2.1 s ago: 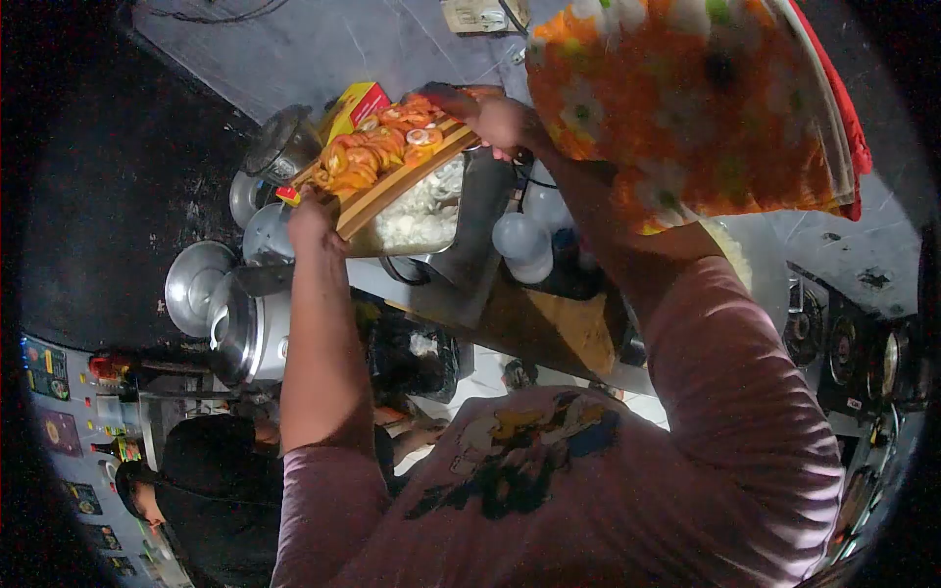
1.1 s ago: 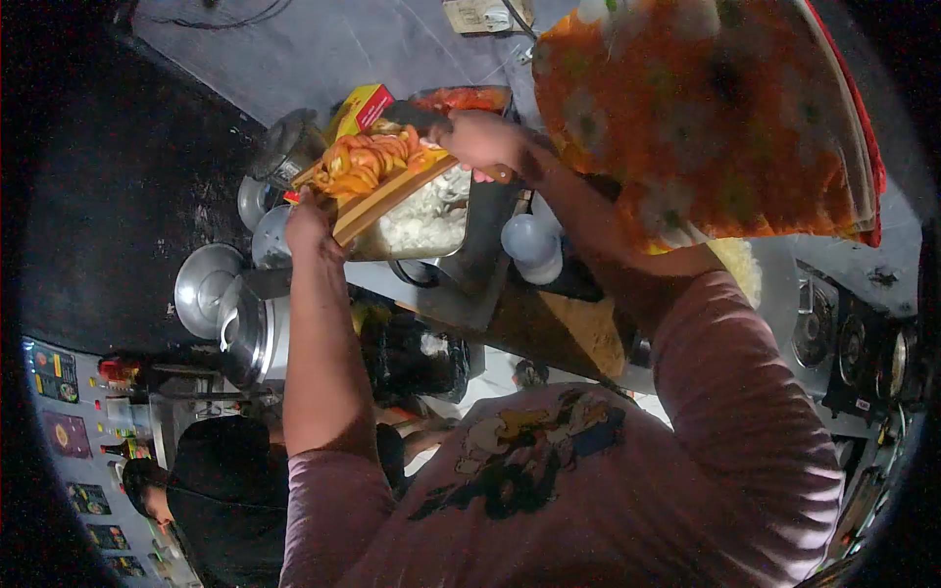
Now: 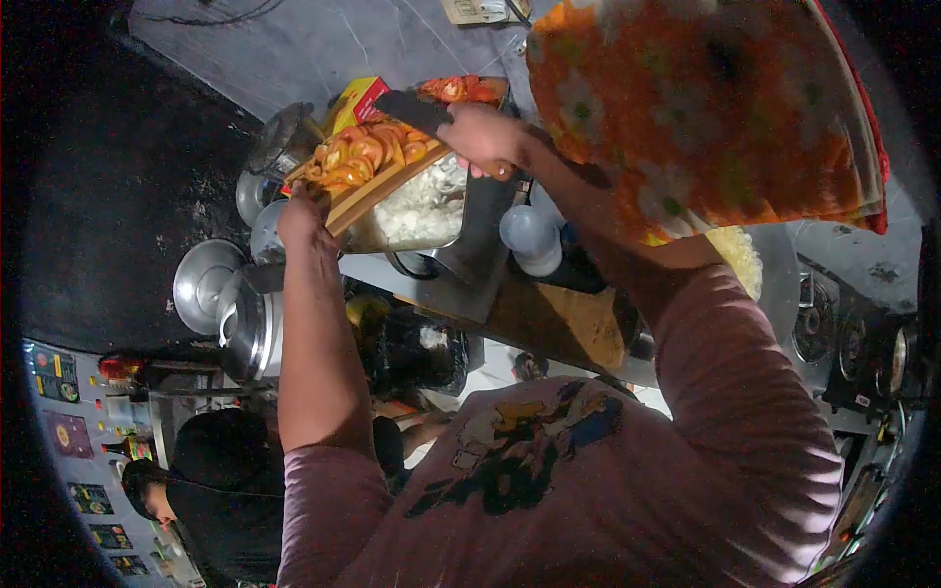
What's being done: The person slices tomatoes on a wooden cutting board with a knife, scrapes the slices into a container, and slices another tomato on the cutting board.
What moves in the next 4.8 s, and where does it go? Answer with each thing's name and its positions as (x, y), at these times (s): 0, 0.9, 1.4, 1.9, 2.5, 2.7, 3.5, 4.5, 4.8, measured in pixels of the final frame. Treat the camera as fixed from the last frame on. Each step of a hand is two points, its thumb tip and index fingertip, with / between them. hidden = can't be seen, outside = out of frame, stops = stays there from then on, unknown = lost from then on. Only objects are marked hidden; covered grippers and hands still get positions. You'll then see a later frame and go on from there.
kitchen knife with dark handle: (423, 113) (443, 109) (452, 95) (406, 131) (424, 125) (438, 113) (399, 103) (429, 95) (385, 134)
pile of tomato slices: (368, 153) (366, 153) (353, 158) (344, 157) (345, 156) (347, 156) (353, 163) (381, 141) (351, 157)
left hand: (295, 176)/(312, 176) (295, 181)/(312, 179) (279, 188)/(298, 186) (286, 183)/(303, 186) (292, 178)/(308, 175) (288, 181)/(305, 179) (296, 179)/(308, 177) (296, 171)/(316, 172) (293, 171)/(310, 169)
right hand: (444, 125)/(457, 133) (450, 136)/(464, 145) (464, 114)/(481, 127) (428, 148)/(441, 159) (438, 139)/(456, 154) (456, 129)/(475, 142) (419, 118)/(434, 126) (438, 117)/(465, 127) (410, 149)/(432, 157)

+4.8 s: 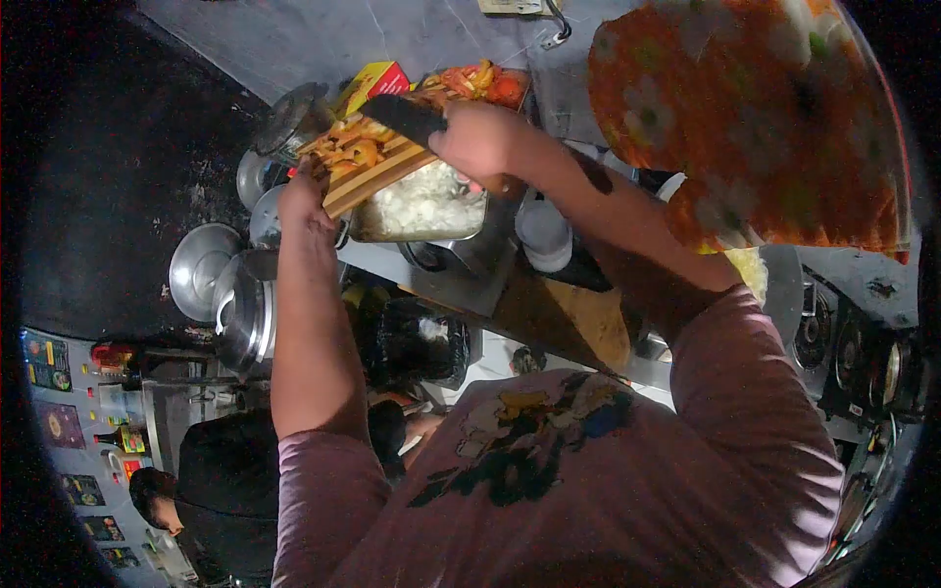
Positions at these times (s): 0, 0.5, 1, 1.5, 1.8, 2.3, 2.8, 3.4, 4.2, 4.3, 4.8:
striped wooden cutting board: (385, 153) (387, 151) (388, 152) (369, 164) (370, 164) (383, 150) (386, 172) (374, 174) (402, 131) (403, 129) (395, 138)
kitchen knife with dark handle: (410, 119) (443, 108) (465, 95) (468, 96) (468, 88) (470, 86) (454, 99) (401, 105) (401, 112) (415, 104) (358, 132)
pile of tomato slices: (368, 141) (461, 82) (471, 76) (466, 91) (466, 97) (475, 83) (462, 85) stops
left hand: (303, 154)/(320, 152) (296, 153)/(317, 155) (303, 160)/(314, 166) (278, 176)/(295, 174) (274, 178)/(292, 176) (290, 161)/(306, 162) (293, 171)/(314, 169) (280, 177)/(303, 171) (319, 123)/(341, 124) stops
right hand: (436, 137)/(458, 147) (459, 126)/(483, 126) (478, 111)/(495, 104) (486, 101)/(511, 92) (485, 96)/(507, 99) (483, 88)/(504, 80) (466, 104)/(490, 94) (434, 116)/(444, 107) (419, 136)/(452, 123) (429, 129)/(461, 115) (376, 150)/(408, 144)

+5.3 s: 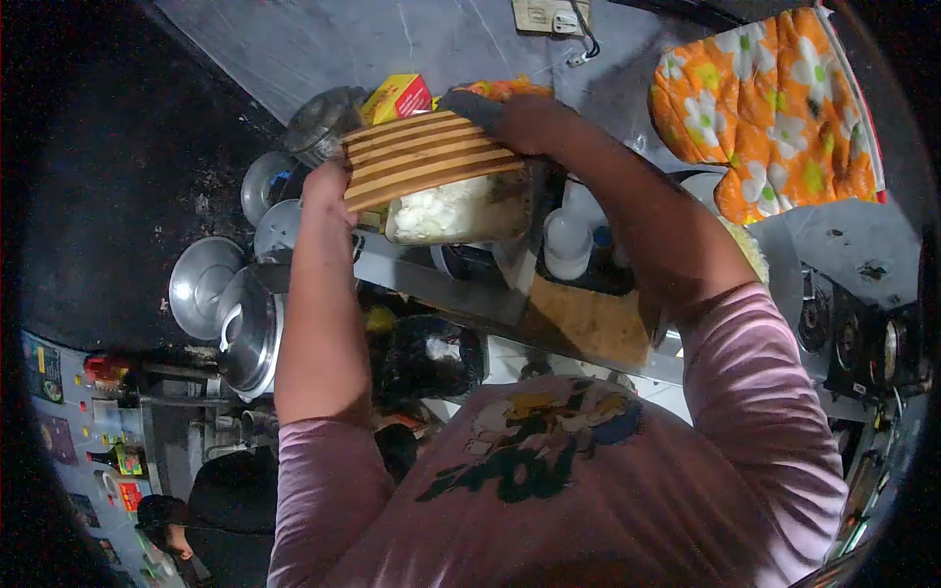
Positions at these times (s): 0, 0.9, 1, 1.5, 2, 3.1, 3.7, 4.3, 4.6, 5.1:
striped wooden cutting board: (431, 154) (366, 225) (373, 228) (386, 251) (381, 280) (524, 234) (792, 355) (843, 422) (831, 509) (785, 559)
kitchen knife with dark handle: (476, 110) (511, 119) (513, 125) (534, 81) (545, 112) (628, 233) (772, 564) (845, 490) (798, 560) (770, 587)
left hand: (341, 144)/(357, 147) (270, 248)/(292, 237) (274, 251)/(295, 241) (280, 275)/(303, 268) (281, 303)/(304, 292) (472, 169)/(474, 173) (840, 280)/(830, 282) (885, 382)/(876, 388) (870, 490)/(864, 488) (815, 563)/(811, 559)
right hand: (489, 130)/(501, 128) (539, 124)/(551, 110) (543, 131)/(555, 112) (549, 94)/(572, 90) (555, 117)/(567, 115) (662, 310)/(685, 276) outside (821, 514)/(815, 528) (786, 561)/(772, 577) (763, 587)/outside

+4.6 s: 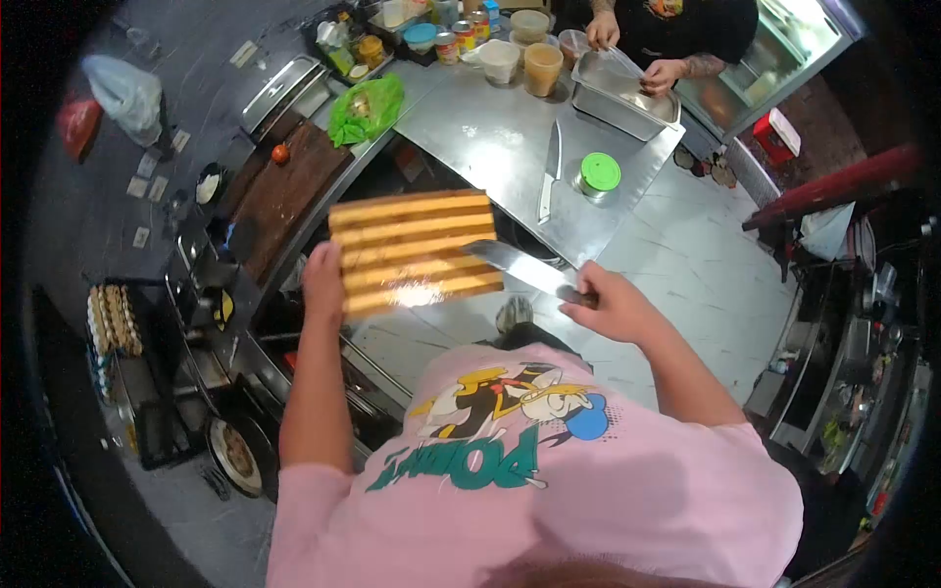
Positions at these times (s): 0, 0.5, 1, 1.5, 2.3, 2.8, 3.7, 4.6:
striped wooden cutting board: (415, 251) (463, 158) (480, 152) stops
kitchen knife with dark handle: (529, 272) (542, 196) (512, 174) (486, 162) (493, 181) (493, 155) (506, 138) (497, 137)
whole red tomato: (279, 153) (279, 153) (279, 153) (284, 155) (473, 142) stops
left hand: (335, 240)/(345, 243) (416, 118)/(420, 126) (402, 105)/(401, 103) (286, 163)/(289, 141) (466, 153)/(490, 138) (471, 149)/(489, 137) stops
right hand: (565, 310)/(586, 289) (570, 228)/(591, 219) (519, 202)/(540, 195) (486, 186)/(505, 187) (482, 204)/(489, 214) (481, 179)/(488, 185) (486, 159)/(496, 162) (483, 162)/(493, 163)

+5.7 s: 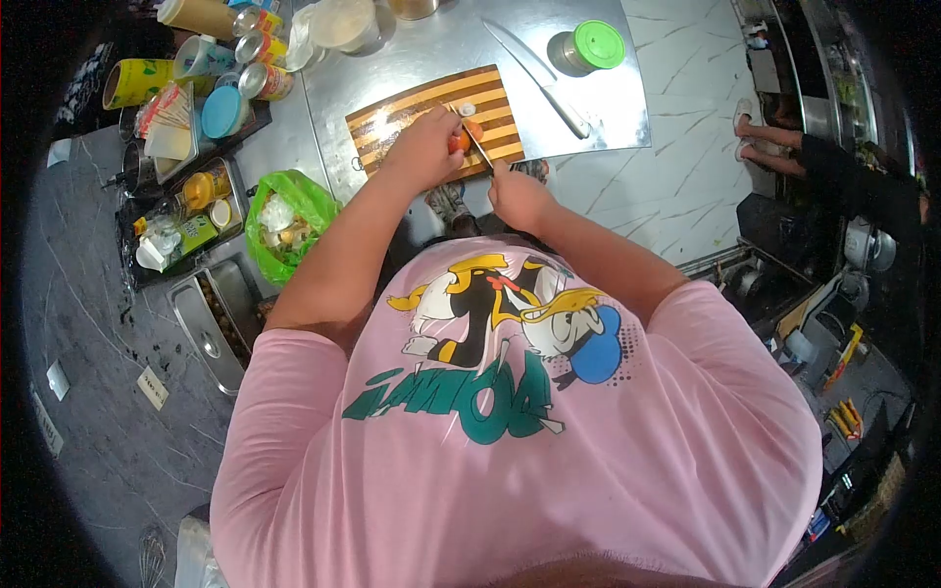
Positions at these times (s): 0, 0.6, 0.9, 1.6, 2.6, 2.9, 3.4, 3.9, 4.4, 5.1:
kitchen knife with dark handle: (473, 143) (475, 149) (453, 98) (457, 130) (469, 155) (463, 148) (455, 118) (444, 109) (478, 141) (445, 111)
right hand: (490, 181)/(498, 171) (491, 188)/(498, 179) (471, 149)/(479, 140) (478, 170)/(486, 161) (481, 192)/(490, 181) (484, 189)/(492, 179) (473, 166)/(482, 159) (462, 159)/(473, 150) (492, 185)/(503, 177) (463, 158)/(473, 151)

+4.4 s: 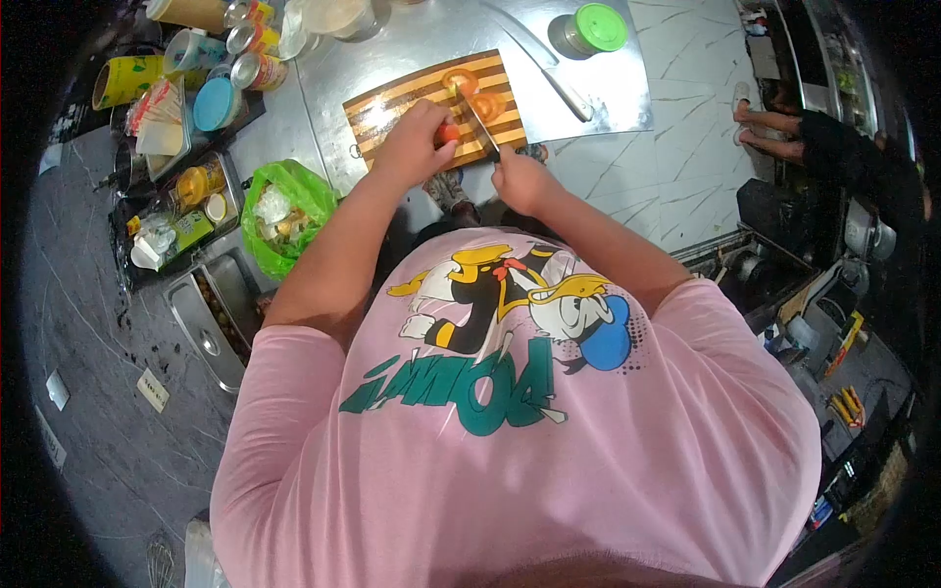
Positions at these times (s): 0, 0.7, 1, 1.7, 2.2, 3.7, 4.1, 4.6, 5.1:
kitchen knife with dark handle: (479, 125) (444, 95) (461, 122) (438, 92) (448, 113) (431, 99) (451, 143) (440, 114) (429, 100)
left hand: (452, 139)/(449, 119) (447, 142)/(446, 118) (447, 142)/(446, 118) (445, 142)/(441, 119) (445, 142)/(440, 121) (434, 144)/(432, 128) stops
right hand: (494, 169)/(505, 161) (464, 143)/(474, 135) (480, 170)/(487, 159) (457, 142)/(469, 133) (465, 164)/(475, 152) (447, 146)/(459, 135) (469, 187)/(479, 176) (456, 160)/(465, 152) (444, 147)/(455, 137)

